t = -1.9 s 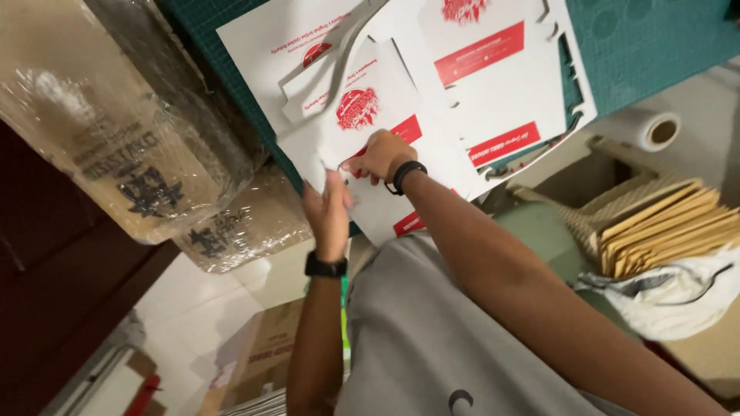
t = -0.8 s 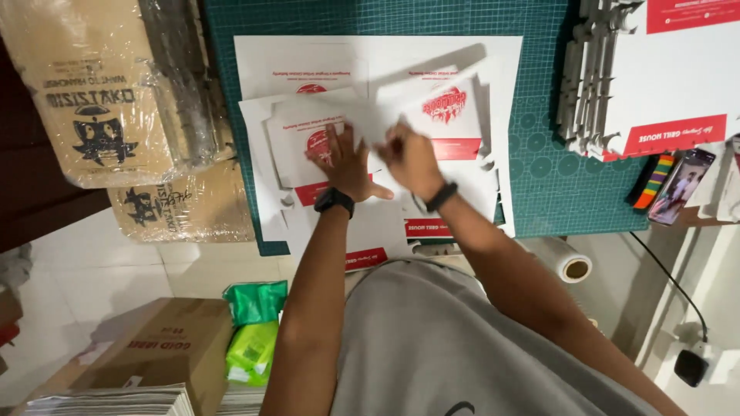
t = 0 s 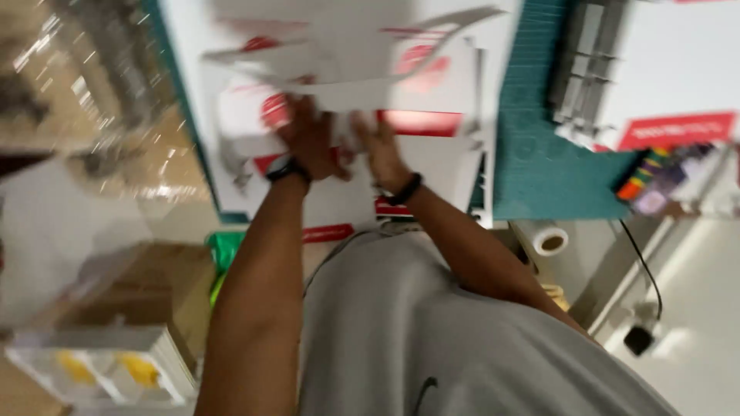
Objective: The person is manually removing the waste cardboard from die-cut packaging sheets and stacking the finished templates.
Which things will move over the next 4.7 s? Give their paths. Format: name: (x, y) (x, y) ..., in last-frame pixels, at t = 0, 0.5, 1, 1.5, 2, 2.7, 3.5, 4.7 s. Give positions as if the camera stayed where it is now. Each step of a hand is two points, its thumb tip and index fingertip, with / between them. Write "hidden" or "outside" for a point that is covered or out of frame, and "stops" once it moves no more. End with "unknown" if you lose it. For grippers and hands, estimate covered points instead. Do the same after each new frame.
white die-cut waste cardboard frame: (353, 121) (356, 232) (357, 156) (363, 143) (363, 156) (367, 156) (365, 152) (351, 159)
red-and-white printed box templates: (295, 156) (295, 153) (299, 157) (299, 159) (300, 159) (300, 164) (299, 159) (310, 154)
left hand: (344, 173)/(319, 96) (356, 175)/(339, 83) (345, 159)/(326, 101) (363, 237)/(341, 168) (363, 235)/(341, 167) (359, 234)/(346, 170) (280, 222)/(279, 212) (266, 217)/(265, 217)
right hand: (340, 124)/(329, 140) (407, 249)/(394, 248) (370, 130)/(381, 117) (382, 221)/(365, 232) (383, 222)/(361, 245) (377, 223)/(364, 237) (376, 228)/(365, 243) (282, 224)/(292, 221)

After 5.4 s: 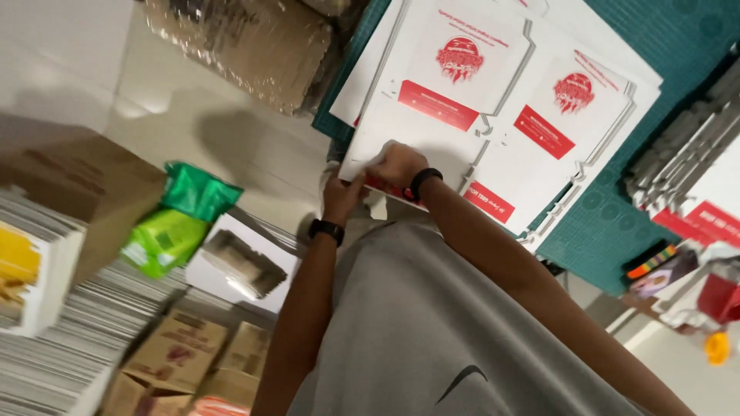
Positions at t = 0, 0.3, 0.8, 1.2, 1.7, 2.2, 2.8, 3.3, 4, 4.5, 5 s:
white die-cut waste cardboard frame: (491, 127) (482, 126) (486, 123) (495, 126) (503, 115) (494, 124) (502, 132) (502, 131) (500, 127) (502, 128) (532, 136)
left hand: (364, 170)/(354, 172) (364, 169)/(363, 175) (361, 171)/(347, 182) (366, 160)/(357, 171) (373, 171)/(355, 169) (371, 137)/(343, 136) (385, 94)/(412, 58) (387, 97)/(406, 68) (380, 91)/(398, 68) (389, 94)/(407, 71) (449, 117)/(480, 85)
right hand: (364, 167)/(377, 177) (356, 171)/(379, 186) (360, 169)/(382, 181) (367, 170)/(381, 180) (376, 170)/(383, 172) (458, 188)/(456, 184) (515, 228)/(516, 224) (571, 220)/(588, 208) (589, 193)/(598, 169) (580, 190)/(595, 160) (592, 188)/(606, 161)

